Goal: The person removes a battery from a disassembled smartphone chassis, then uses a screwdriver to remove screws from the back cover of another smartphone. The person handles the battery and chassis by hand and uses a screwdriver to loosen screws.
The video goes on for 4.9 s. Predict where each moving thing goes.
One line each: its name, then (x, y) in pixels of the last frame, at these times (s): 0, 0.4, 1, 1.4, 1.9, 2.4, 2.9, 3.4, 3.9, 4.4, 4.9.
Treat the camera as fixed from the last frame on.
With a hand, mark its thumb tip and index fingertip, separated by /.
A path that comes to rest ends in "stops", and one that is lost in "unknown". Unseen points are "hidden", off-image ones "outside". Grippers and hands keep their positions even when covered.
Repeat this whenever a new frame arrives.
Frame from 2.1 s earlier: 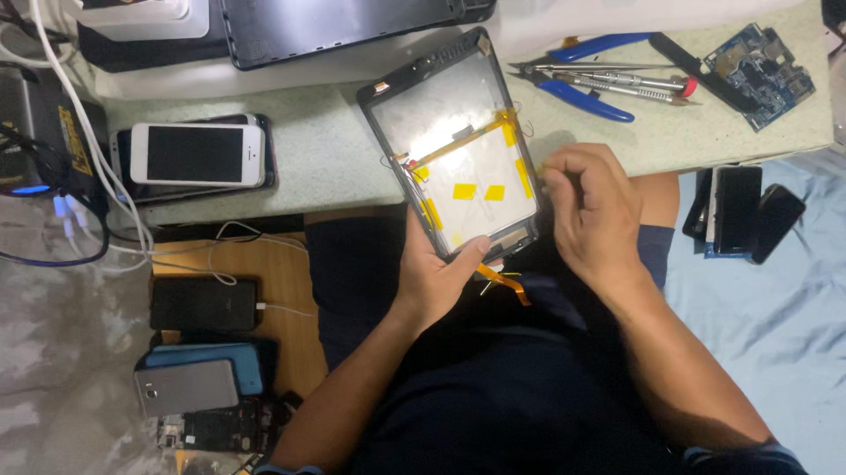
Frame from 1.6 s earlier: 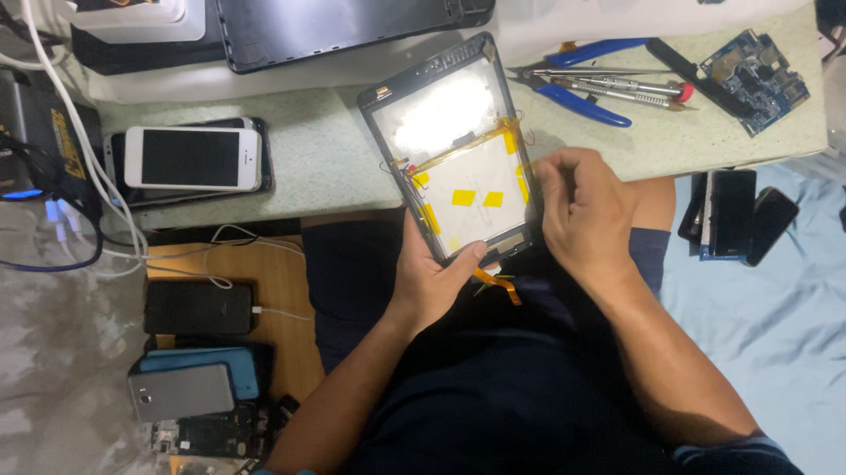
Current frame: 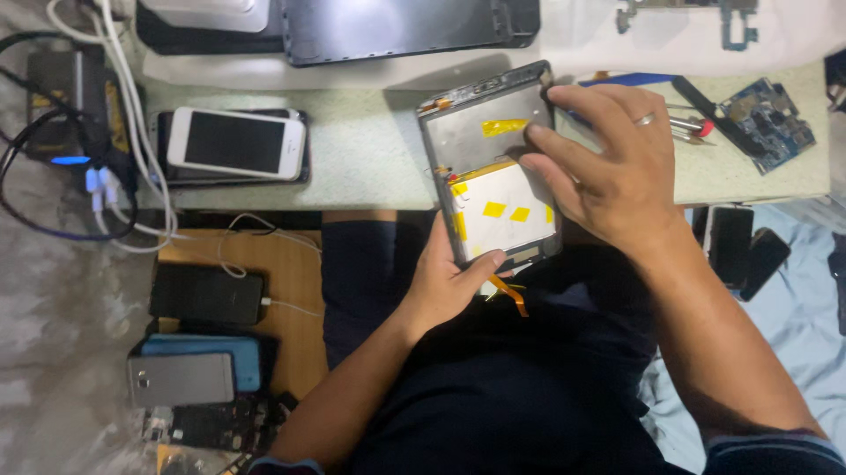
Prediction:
strip of yellow tape: hidden (548, 164) (547, 161) (543, 155) (546, 157) (546, 144) (537, 153) (538, 152) (535, 160) (533, 156) (532, 152)
right hand: (535, 162)/(539, 133) (565, 194)/(595, 143) (558, 164)/(563, 145) (550, 166)/(558, 147) (549, 180)/(559, 155) (555, 165)/(558, 149) (556, 155)/(555, 145) (545, 153)/(551, 144) (548, 170)/(541, 152) (538, 167)/(538, 152) (550, 164)/(548, 150)

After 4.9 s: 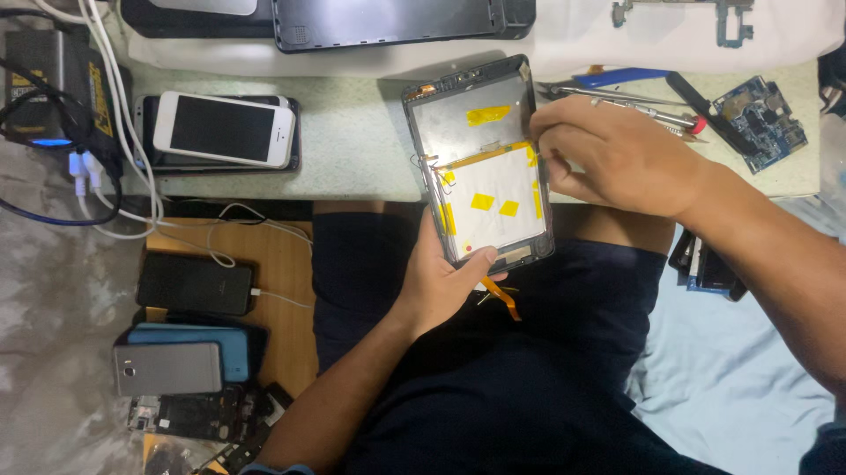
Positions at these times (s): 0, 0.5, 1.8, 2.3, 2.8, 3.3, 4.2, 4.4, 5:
strip of yellow tape: (530, 149) (544, 136) (514, 118) stops
right hand: (548, 161)/(547, 147) (543, 148)/(549, 133) (454, 231)/(454, 184) (454, 230)/(448, 193) (451, 224)/(448, 191) (452, 207)/(453, 186) (451, 207)/(455, 190) (454, 220)/(456, 190) (450, 220)/(452, 193)

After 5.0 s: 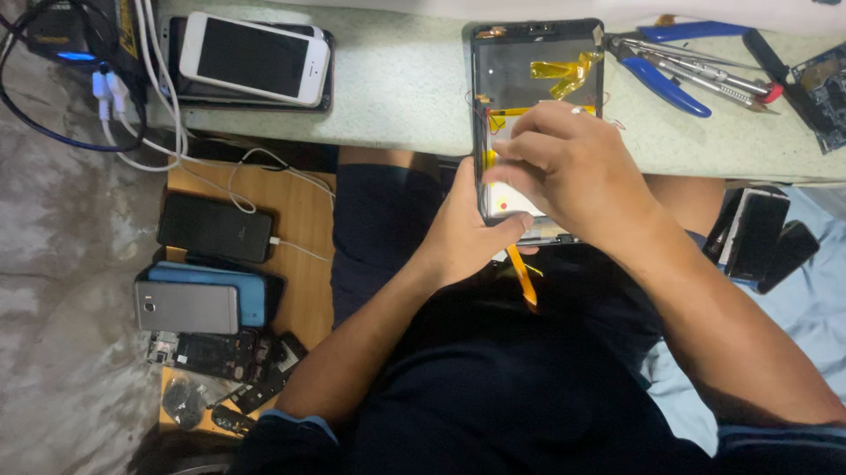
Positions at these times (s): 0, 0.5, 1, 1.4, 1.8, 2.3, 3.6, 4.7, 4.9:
black tablet chassis: (537, 127) (553, 137) (621, 131) (622, 128) (601, 129) (601, 133) (560, 148) (527, 108) (528, 109)
silver pouch battery with yellow tape: (538, 164) (551, 176) (592, 170) (590, 165) (579, 167) (573, 175) (563, 191) (537, 145) (541, 147)
strip of yellow tape: (551, 70) (576, 75) (654, 71) (653, 67) (638, 76) (630, 78) (575, 93) (536, 43) (537, 48)
strip of yellow tape: (572, 78) (599, 86) (674, 94) (673, 89) (656, 97) (651, 100) (601, 103) (562, 47) (564, 52)
left hand: (524, 218)/(505, 162) (531, 232)/(520, 166) (522, 183)/(525, 155) (505, 174)/(511, 144) (503, 159)/(501, 148) (507, 162)/(503, 154) (499, 202)/(507, 148) (489, 175)/(491, 116) (487, 176)/(491, 124)
right hand: (493, 179)/(498, 149) (605, 165)/(642, 136) (585, 182)/(601, 146) (580, 179)/(598, 153) (581, 180)/(585, 148) (569, 191)/(584, 153) (568, 198)/(621, 129) (556, 209)/(581, 159) (532, 173)/(565, 120)

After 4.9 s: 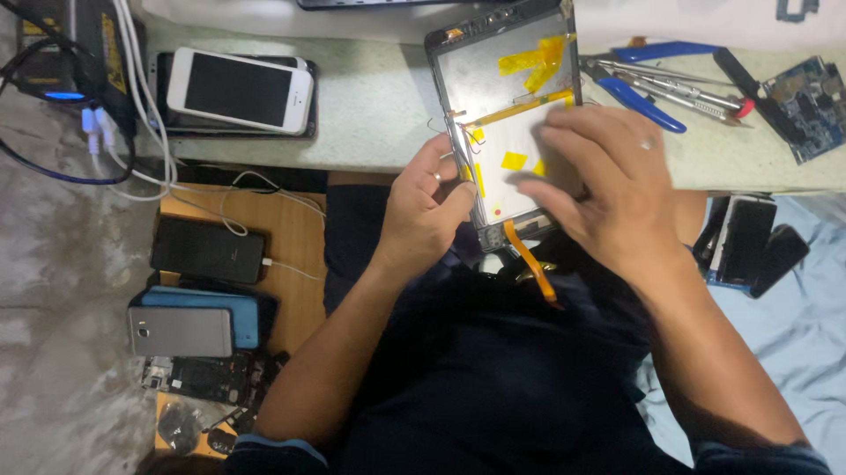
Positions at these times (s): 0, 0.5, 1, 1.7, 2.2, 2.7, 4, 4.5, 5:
black tablet chassis: (512, 121) (519, 124) (514, 126) (516, 135) (514, 135) (511, 141) (527, 146) (525, 199) (497, 245)
silver pouch battery with yellow tape: (526, 158) (525, 166) (522, 172) (522, 176) (524, 174) (523, 174) (527, 191) (525, 249) (496, 280)
strip of yellow tape: (518, 62) (524, 65) hidden hidden hidden hidden hidden hidden (508, 211)
strip of yellow tape: (545, 66) (554, 55) hidden hidden hidden hidden (570, 79) (557, 134) (530, 211)
left hand: (474, 187)/(477, 137) (482, 189)/(484, 135) (479, 185)/(486, 136) (484, 187)/(488, 153) (482, 184)/(487, 147) (481, 183)/(489, 154) (484, 195)/(491, 164) (466, 139)/(495, 145) (486, 193)/(480, 185)
right hand: (517, 185)/(546, 134) (498, 124)/(498, 114) (467, 140)/(502, 130) (450, 165)/(503, 135) (446, 164)/(502, 131) (455, 149)/(502, 129) (436, 175)/(501, 146) (452, 221)/(485, 190) (446, 308)/(474, 253)

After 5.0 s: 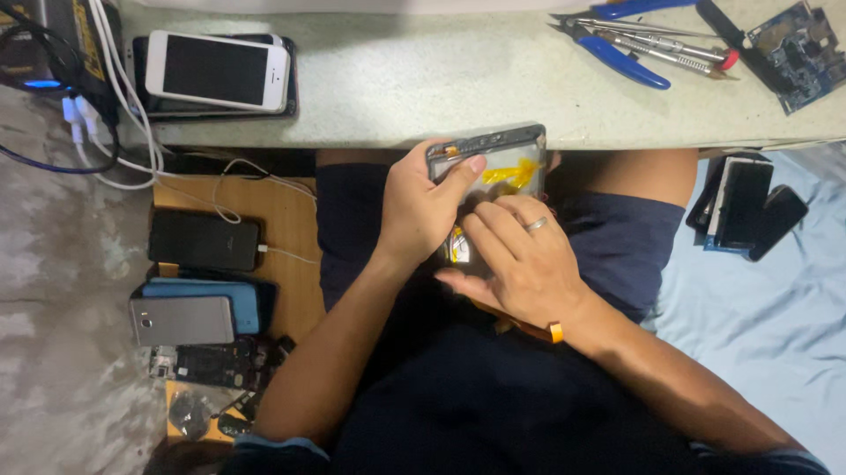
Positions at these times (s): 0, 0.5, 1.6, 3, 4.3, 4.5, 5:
black tablet chassis: (492, 211) (491, 241) (493, 235) (485, 232) (461, 235) (476, 241) (427, 113)
silver pouch battery with yellow tape: (492, 244) (484, 274) (490, 271) (491, 272) (562, 215) (595, 183) (656, 173)
strip of yellow tape: (501, 175) (504, 210) (504, 206) (496, 194) (482, 206) (480, 207) (376, 69)
strip of yellow tape: (524, 174) (525, 209) (526, 208) (519, 195) (501, 212) (498, 215) (395, 57)
left hand: (477, 158)/(471, 151) (481, 191)/(474, 193) (484, 192)/(474, 194) (475, 174)/(472, 175) (443, 182)/(443, 176) (456, 191)/(448, 189) (343, 104)/(350, 84)
right hand: (444, 277)/(468, 218) (431, 306)/(463, 242) (440, 311)/(464, 259) (477, 286)/(497, 232) (582, 189)/(579, 183) (624, 145)/(611, 145) (702, 157)/(684, 166)

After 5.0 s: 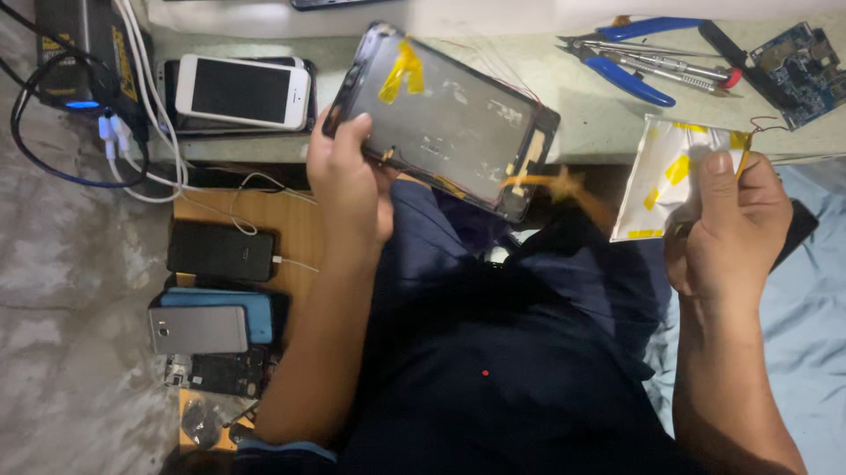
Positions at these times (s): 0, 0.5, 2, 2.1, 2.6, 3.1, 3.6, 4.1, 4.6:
black tablet chassis: (443, 123) (448, 111) (466, 108) stops
silver pouch battery with yellow tape: (674, 178) (644, 173) (549, 218) (548, 219) (521, 183) (525, 198) (542, 228) (544, 201) (518, 217)
left hand: (361, 116)/(368, 96) (410, 154)/(359, 145) (535, 183)/(526, 184) (533, 183)/(525, 181) (517, 176)/(500, 166) (531, 205)/(511, 173) (503, 224)/(495, 237) (515, 229)/(499, 232) (513, 209)/(511, 179)
right hand: (722, 161)/(704, 171) (671, 163)/(678, 146) (606, 182)/(572, 198) (582, 190)/(567, 212) (536, 218)/(529, 204) (567, 186)/(541, 217) (562, 214)/(552, 215) (574, 207)/(576, 201) (552, 226)/(550, 209)

